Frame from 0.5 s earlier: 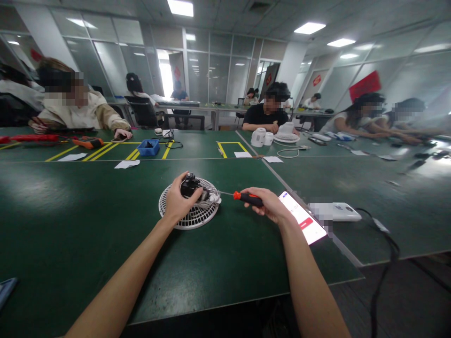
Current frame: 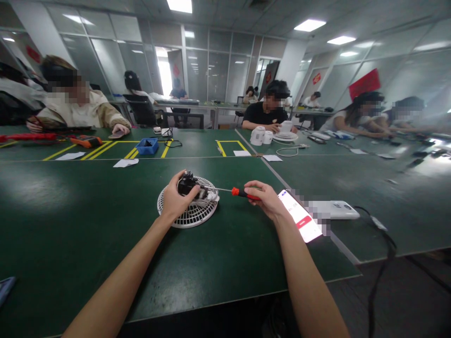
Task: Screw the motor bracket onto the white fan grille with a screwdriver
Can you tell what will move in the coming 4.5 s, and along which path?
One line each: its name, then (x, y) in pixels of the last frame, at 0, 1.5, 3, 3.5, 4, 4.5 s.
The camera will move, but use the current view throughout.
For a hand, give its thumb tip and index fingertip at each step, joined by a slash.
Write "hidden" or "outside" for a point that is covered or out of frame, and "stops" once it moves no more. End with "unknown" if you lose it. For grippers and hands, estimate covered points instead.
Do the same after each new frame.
right hand: (243, 190)/(246, 188) (247, 184)/(242, 187) (240, 189)/(237, 188) (240, 199)/(242, 187) (239, 191)/(237, 190) (241, 187)/(237, 189)

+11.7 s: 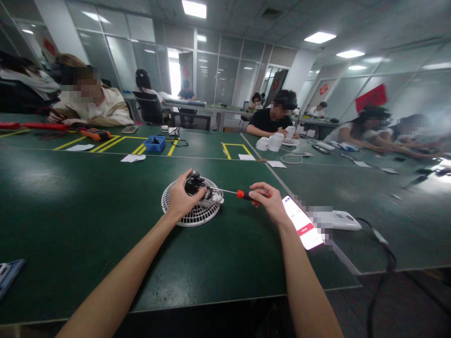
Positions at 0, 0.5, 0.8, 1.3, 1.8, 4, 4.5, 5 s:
white fan grille with motor: (192, 200) (193, 200) (193, 200) (195, 201) (196, 201) hidden hidden (57, 214)
red and black screwdriver: (246, 194) (246, 195) (249, 194) (252, 186) (247, 195) (244, 193) stops
right hand: (248, 193)/(251, 189) (249, 192)/(252, 189) (251, 191)/(254, 188) (258, 180)/(261, 182) (240, 193)/(243, 183) (242, 197)/(244, 187) stops

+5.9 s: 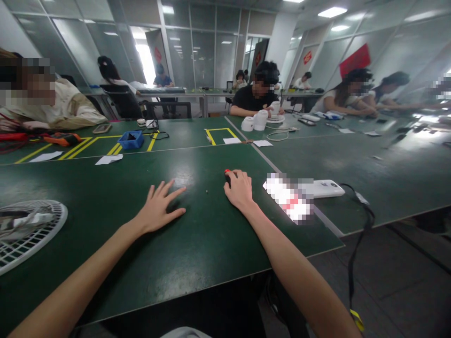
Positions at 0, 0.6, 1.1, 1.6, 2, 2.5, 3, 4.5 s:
white fan grille with motor: (25, 230) (30, 227) (33, 225) (137, 190) (160, 188) (178, 185) stops
right hand: (228, 182)/(225, 174) (206, 193)/(202, 188) (208, 193)/(204, 192) (210, 190)/(209, 181) (210, 191)/(208, 192) (209, 194)/(209, 200) (213, 189)/(213, 193) (214, 181)/(208, 178)

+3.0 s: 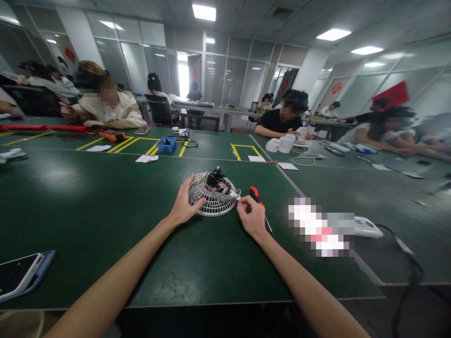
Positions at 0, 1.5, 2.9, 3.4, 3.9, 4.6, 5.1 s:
red and black screwdriver: (257, 200) hidden (255, 210) (264, 207) (254, 200) stops
left hand: (206, 199)/(195, 175) (228, 225)/(231, 224) (222, 213)/(220, 215) (226, 214)/(224, 214) (220, 209)/(222, 207) (217, 210)/(217, 211) (216, 209)/(216, 200)
right hand: (240, 205)/(239, 209) (244, 197)/(238, 193) (256, 199)/(255, 193) (267, 193)/(267, 190) (262, 193)/(272, 191) (260, 192)/(266, 196) (260, 192)/(266, 196)

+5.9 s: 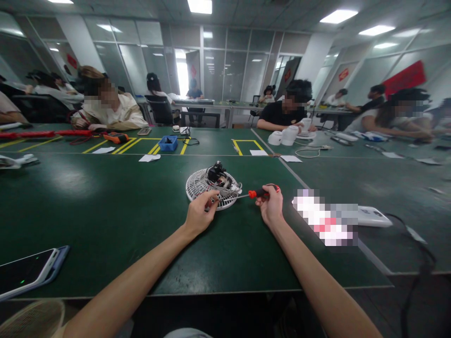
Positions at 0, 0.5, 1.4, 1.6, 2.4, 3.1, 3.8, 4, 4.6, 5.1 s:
red and black screwdriver: (254, 193) (257, 193) (257, 192) (254, 193) (255, 193) (256, 193) (256, 193) (256, 193) (255, 192) (245, 186)
left hand: (217, 201)/(219, 193) (218, 200)/(219, 188) (217, 202)/(218, 185) (217, 203)/(218, 186) (214, 199)/(216, 183) (216, 199)/(216, 184) (216, 200)/(216, 185) (217, 200)/(217, 184) (217, 200)/(214, 182) (208, 189)/(205, 184)
right hand: (263, 186)/(270, 187) (264, 185)/(272, 187) (265, 184)/(274, 186) (263, 185)/(273, 185) (265, 185)/(275, 185) (266, 184)/(276, 185) (266, 184)/(276, 186) (266, 184)/(276, 186) (264, 184)/(275, 184) (252, 187)/(263, 179)

